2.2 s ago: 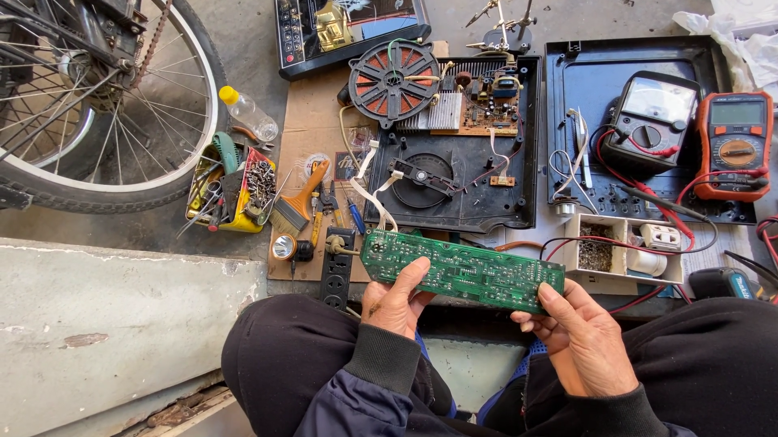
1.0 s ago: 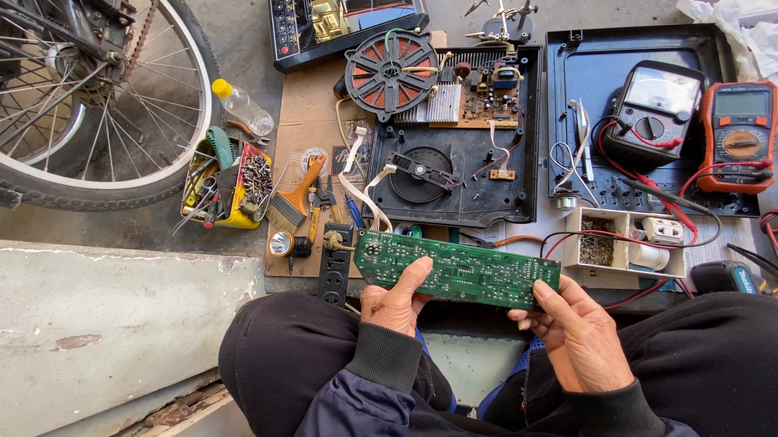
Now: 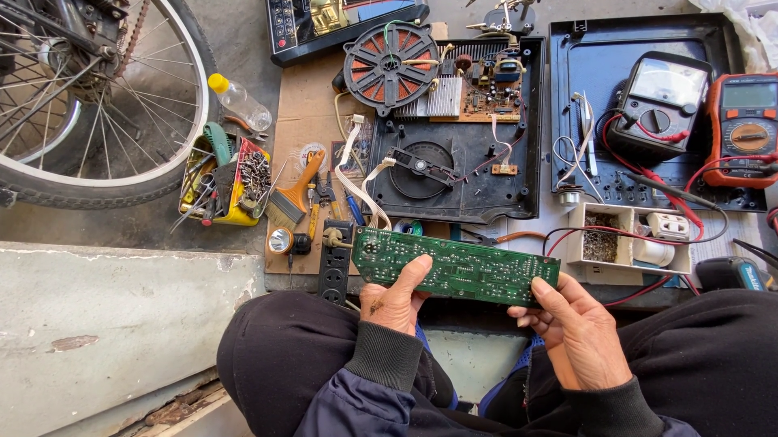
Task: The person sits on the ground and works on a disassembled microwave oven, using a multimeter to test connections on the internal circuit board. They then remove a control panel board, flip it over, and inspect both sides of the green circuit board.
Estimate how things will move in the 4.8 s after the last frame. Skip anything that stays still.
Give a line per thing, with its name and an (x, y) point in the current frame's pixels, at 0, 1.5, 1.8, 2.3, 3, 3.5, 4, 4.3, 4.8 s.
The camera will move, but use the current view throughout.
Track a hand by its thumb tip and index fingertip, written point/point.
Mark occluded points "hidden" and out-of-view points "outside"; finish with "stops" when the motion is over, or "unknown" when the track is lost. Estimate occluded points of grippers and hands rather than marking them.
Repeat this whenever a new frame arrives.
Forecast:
left hand: (426, 262)/(382, 297) (425, 261)/(390, 294) (424, 262)/(380, 299) (425, 261)/(383, 295) (423, 260)/(385, 288) (425, 259)/(385, 288) (424, 260)/(383, 292) (425, 260)/(386, 295) (426, 261)/(405, 283)

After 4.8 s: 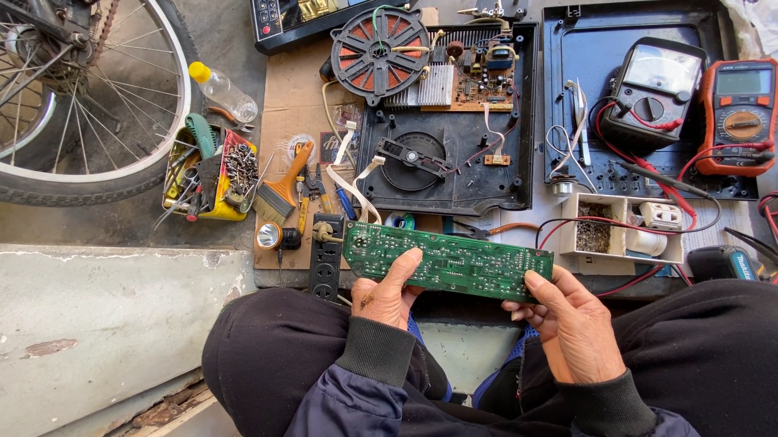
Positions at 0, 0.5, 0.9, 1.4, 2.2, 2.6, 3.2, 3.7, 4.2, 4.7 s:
left hand: (418, 255)/(397, 278) (418, 255)/(396, 276) (418, 256)/(388, 289) (417, 256)/(388, 277) (420, 256)/(396, 277) (421, 258)/(399, 267) (421, 259)/(386, 291) (419, 257)/(397, 285) (451, 265)/(437, 277) (466, 266)/(443, 248)

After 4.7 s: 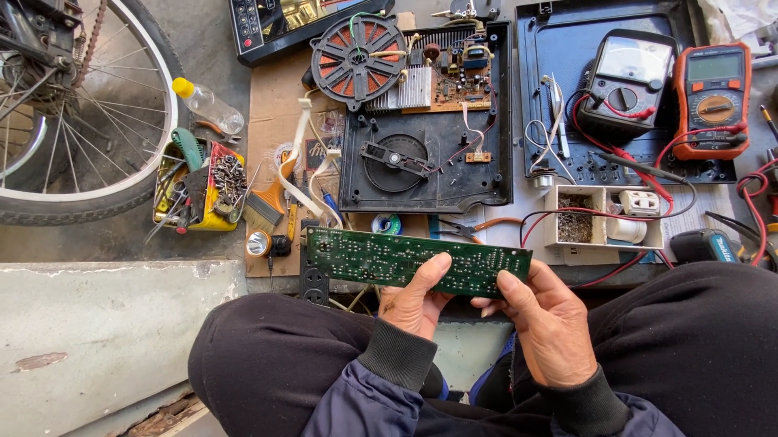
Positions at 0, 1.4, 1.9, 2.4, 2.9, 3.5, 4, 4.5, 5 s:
green and brown control panel circuit board: (419, 262) (430, 250) (432, 253) (420, 257) (421, 259) (425, 254) (430, 253) (485, 253) (495, 261)
left hand: (446, 262)/(424, 246) (423, 282)/(443, 233) (440, 262)/(442, 252) (443, 270)/(442, 263) (441, 271)/(448, 283) (431, 270)/(435, 274) (391, 255)/(387, 239) (400, 261)/(394, 243) (422, 268)/(416, 252)
right hand: (504, 279)/(495, 265) (494, 344)/(468, 324) (487, 315)/(486, 288) (499, 287)/(484, 270) (499, 284)/(488, 272) (498, 282)/(487, 269) (507, 276)/(497, 266) (574, 255)/(558, 259) (517, 267)/(512, 279)

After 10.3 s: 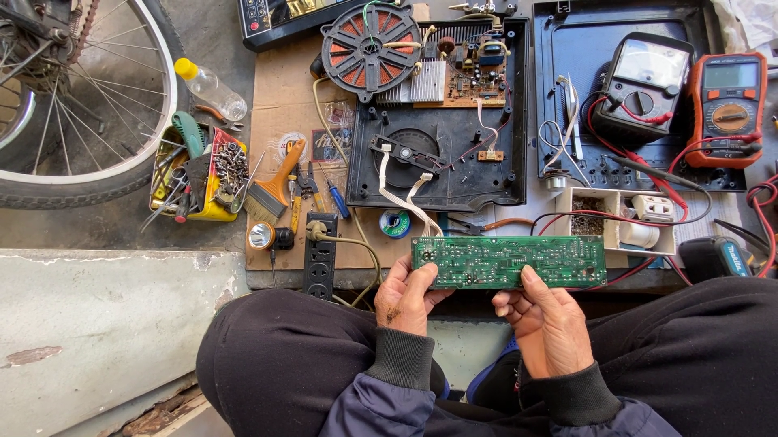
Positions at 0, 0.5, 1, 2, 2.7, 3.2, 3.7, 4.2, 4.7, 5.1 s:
green and brown control panel circuit board: (509, 262) (512, 262) (514, 262) (512, 262) (513, 261) (509, 260) (512, 260) (497, 263) (472, 280) (471, 286)
left hand: (430, 268)/(433, 255) (431, 267)/(434, 254) (431, 266)/(433, 251) (432, 266)/(432, 251) (431, 264)/(428, 254) (430, 264)/(428, 253) (429, 263)/(427, 250) (427, 258)/(424, 242) (417, 257)/(417, 246) (428, 253)/(422, 245)
right hand: (528, 272)/(522, 287) (530, 271)/(523, 287) (530, 271)/(522, 286) (530, 272)/(521, 287) (531, 272)/(521, 288) (530, 272)/(520, 287) (531, 271)/(520, 287) (513, 278)/(492, 284) (490, 250)/(482, 253) (444, 243)/(439, 236)

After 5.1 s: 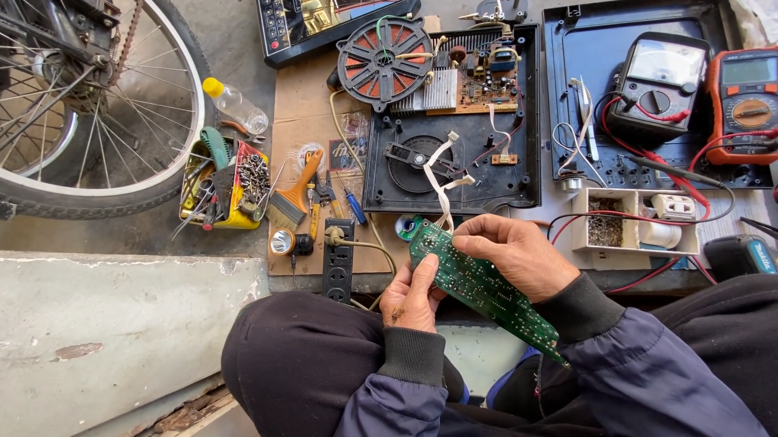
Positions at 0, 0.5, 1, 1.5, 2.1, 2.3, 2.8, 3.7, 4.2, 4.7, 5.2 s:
green and brown control panel circuit board: (484, 288) (484, 285) (484, 285) (483, 286) (489, 263) (489, 263) (470, 252) (595, 298) (597, 276) (565, 273) (529, 312)
left hand: (441, 256)/(435, 248) (442, 257)/(436, 249) (442, 256)/(437, 249) (444, 257)/(440, 249) (440, 253)/(435, 251) (431, 256)/(429, 249) (434, 258)/(421, 238) (491, 359)/(465, 317) (497, 365)/(496, 319) (539, 349)/(523, 337) (497, 283)/(487, 275)
right hand: (455, 246)/(450, 239) (454, 241)/(452, 237) (454, 241)/(452, 238) (450, 245)/(449, 240) (444, 248)/(449, 239) (451, 252)/(453, 248) (451, 251)/(457, 243) (540, 341)/(529, 344) (588, 359)/(574, 354) (588, 364)/(602, 340) (537, 284)/(542, 279)

